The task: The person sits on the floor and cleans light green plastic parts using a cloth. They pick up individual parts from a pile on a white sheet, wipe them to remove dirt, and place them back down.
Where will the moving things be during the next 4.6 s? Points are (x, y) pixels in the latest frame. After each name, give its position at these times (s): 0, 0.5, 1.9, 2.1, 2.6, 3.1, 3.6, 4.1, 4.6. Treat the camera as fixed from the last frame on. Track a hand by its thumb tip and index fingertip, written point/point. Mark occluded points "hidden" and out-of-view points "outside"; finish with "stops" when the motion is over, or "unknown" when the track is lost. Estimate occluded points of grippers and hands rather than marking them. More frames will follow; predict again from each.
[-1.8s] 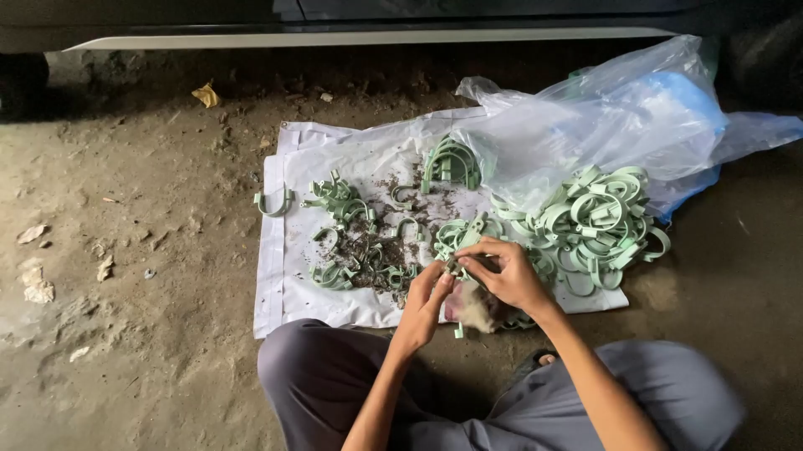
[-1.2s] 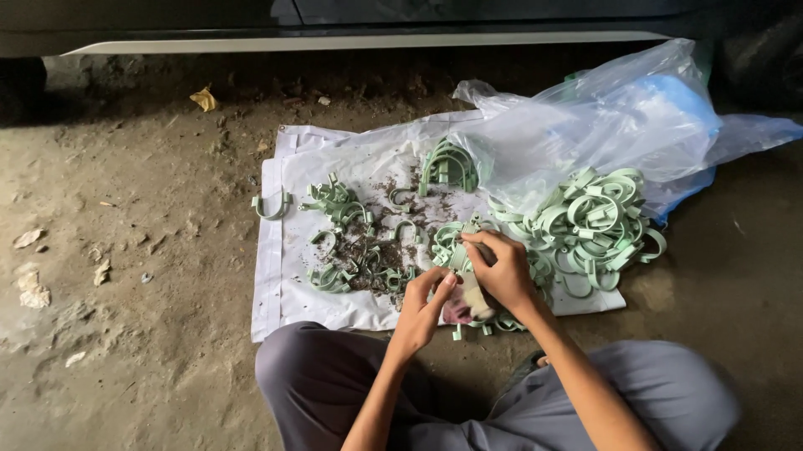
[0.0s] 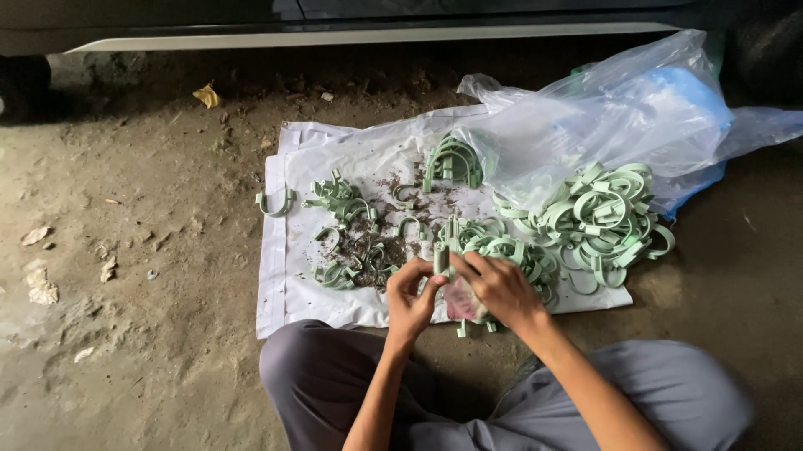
light green U-shaped plastic clamp: (445, 249) (442, 251) (453, 266) (458, 261) (451, 249) (459, 250) (463, 248) (467, 255) (459, 249)
dirty beige and pink cloth: (463, 301) (462, 303) (472, 310) (476, 302) (481, 295) (473, 297) (476, 297) (476, 299) (469, 296)
left hand: (449, 273)/(446, 274) (446, 269)/(446, 263) (429, 262)/(419, 239) (450, 272)/(442, 260) (446, 268)/(454, 272) (459, 277)/(465, 286) (462, 270)/(471, 272) (460, 282)/(471, 279) (447, 279)/(463, 279)
right hand: (464, 265)/(447, 258) (463, 273)/(446, 268) (477, 247)/(479, 255) (482, 244)/(484, 247) (497, 236)/(488, 227) (478, 248)/(475, 247) (479, 242)/(476, 241) (477, 246)/(473, 245) (472, 261)/(467, 261)

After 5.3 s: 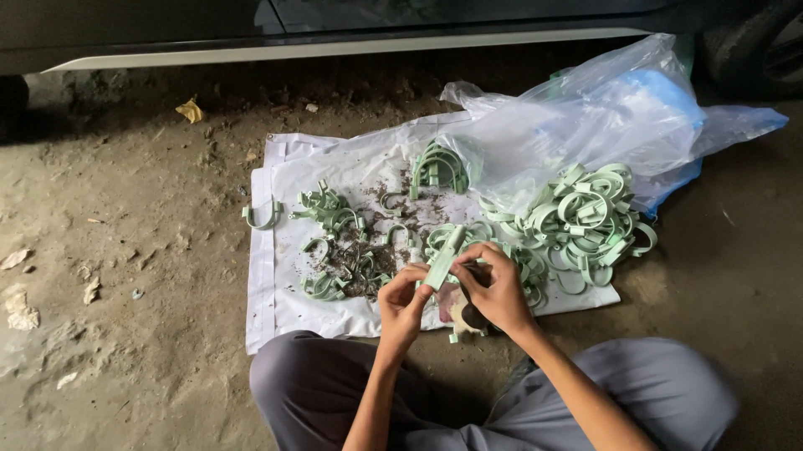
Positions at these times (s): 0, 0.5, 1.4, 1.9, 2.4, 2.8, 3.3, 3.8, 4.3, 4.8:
light green U-shaped plastic clamp: (443, 261) (458, 266) (472, 277) (457, 252) (458, 255) (458, 253) (463, 259) (461, 264) (459, 277) (445, 275)
dirty beige and pink cloth: (463, 309) (466, 302) (473, 300) (471, 306) (467, 304) (471, 308) (478, 302) (478, 305) (483, 298) (467, 301)
left hand: (436, 279)/(439, 280) (447, 287)/(454, 288) (462, 298)/(476, 320) (454, 290)/(455, 297) (460, 290)/(462, 294) (452, 290)/(458, 291) (464, 308)/(472, 285) (460, 302)/(464, 310) (468, 328)/(456, 300) (433, 287)/(445, 301)
right hand: (454, 264)/(457, 260) (479, 246)/(488, 252) (484, 246)/(486, 261) (454, 272)/(456, 267) (454, 270)/(452, 267) (461, 276)/(446, 269) (471, 265)/(473, 251) (476, 261)/(465, 249) (476, 255)/(470, 248) (461, 284)/(444, 279)

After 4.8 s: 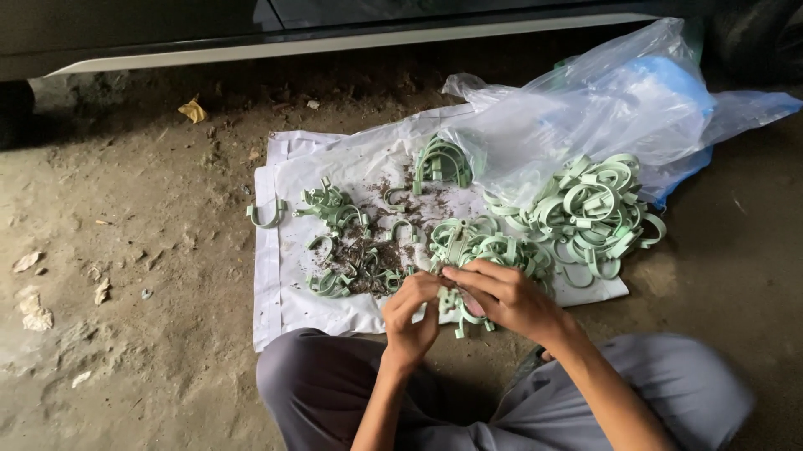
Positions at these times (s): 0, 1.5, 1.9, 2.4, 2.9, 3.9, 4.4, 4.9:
light green U-shaped plastic clamp: (449, 273) (443, 270) (441, 261) (450, 272) (447, 260) (435, 254) (449, 266) (446, 264)
dirty beige and pink cloth: (472, 299) (481, 305) (485, 295) (493, 299) (487, 298) (485, 296) stops
left hand: (437, 286)/(449, 299) (451, 292)/(449, 288) (418, 282)/(422, 280) (421, 271)/(393, 246) (444, 283)/(451, 287) (421, 277)/(431, 271) (437, 282)/(450, 286) (436, 279)/(450, 285)
right hand: (466, 282)/(448, 277) (473, 273)/(454, 271) (488, 239)/(474, 228) (482, 237)/(482, 240) (490, 240)/(483, 233) (482, 251)/(477, 249) (468, 253)/(463, 251) (456, 259)/(452, 259)

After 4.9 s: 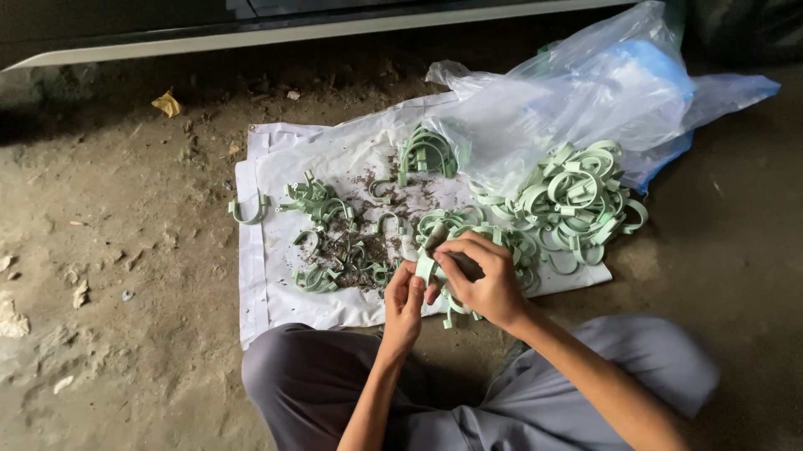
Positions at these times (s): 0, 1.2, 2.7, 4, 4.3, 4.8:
dirty beige and pink cloth: (462, 291) (464, 289) (470, 289) (479, 281) (463, 291) (460, 291)
left hand: (418, 272)/(433, 278) (419, 271)/(427, 268) (445, 288)/(452, 282) (431, 287)/(444, 289) (435, 280)/(429, 242) (445, 290)/(429, 251)
right hand: (437, 252)/(433, 252) (434, 271)/(422, 273) (450, 250)/(444, 244) (479, 241)/(473, 241) (451, 260)/(450, 249) (444, 260)/(435, 259)

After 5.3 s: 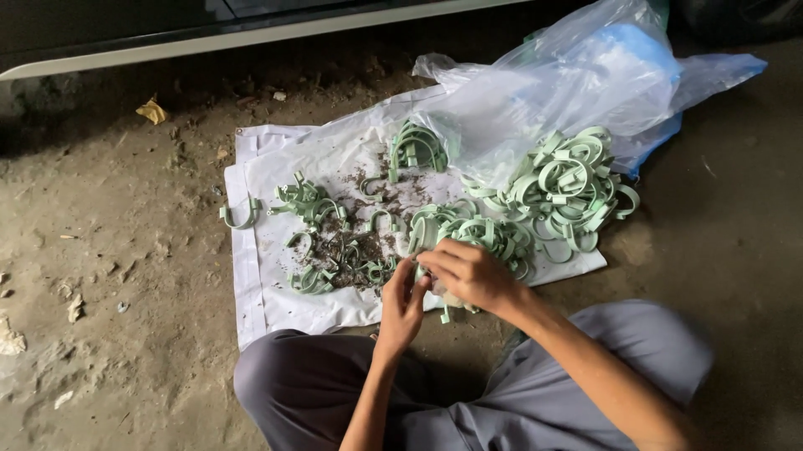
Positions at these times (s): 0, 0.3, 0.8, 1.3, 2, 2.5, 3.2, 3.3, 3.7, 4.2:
light green U-shaped plastic clamp: (419, 248) (419, 247) (418, 246) (437, 254) (433, 259) (436, 260) (434, 255) (436, 254) (434, 255) (424, 248)
left hand: (427, 278)/(427, 253) (427, 276)/(428, 253) (426, 279)/(430, 256) (447, 284)/(443, 258) (422, 278)/(433, 286) (438, 280)/(448, 271) (427, 280)/(436, 288) (423, 280)/(439, 284) (421, 287)/(444, 274) (406, 281)/(430, 271)
right hand: (428, 262)/(418, 261) (431, 253)/(418, 253) (433, 262)/(421, 261) (439, 241)/(438, 237) (441, 250)/(435, 250) (440, 251)/(435, 250) (444, 247)/(449, 243) (448, 244)/(455, 242) (447, 233)/(440, 231) (453, 235)/(446, 237)

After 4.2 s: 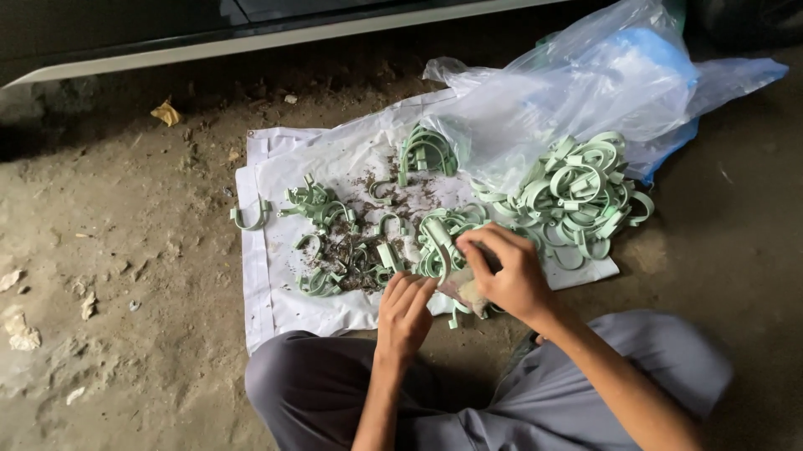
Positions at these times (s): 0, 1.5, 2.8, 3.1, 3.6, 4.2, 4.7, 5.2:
light green U-shaped plastic clamp: (434, 257) (435, 268) (437, 241) (448, 259) (445, 299) (432, 278) (430, 280) (430, 268)
dirty beige and pink cloth: (468, 292) (481, 285) (473, 295) (512, 268) (512, 281) (491, 270) (495, 274) (475, 285)
left hand: (416, 289)/(440, 280) (421, 297)/(426, 292) (421, 273)/(419, 285) (454, 284)/(443, 273) (511, 336)/(491, 274) (407, 299)/(421, 292) (352, 290)/(384, 300) (414, 304)/(421, 284)
right hand: (464, 244)/(457, 246) (462, 257)/(458, 249) (476, 261)/(479, 245) (499, 277)/(502, 262) (510, 299)/(504, 285) (488, 299)/(487, 274) (486, 297)/(487, 279) (482, 295)/(483, 267)

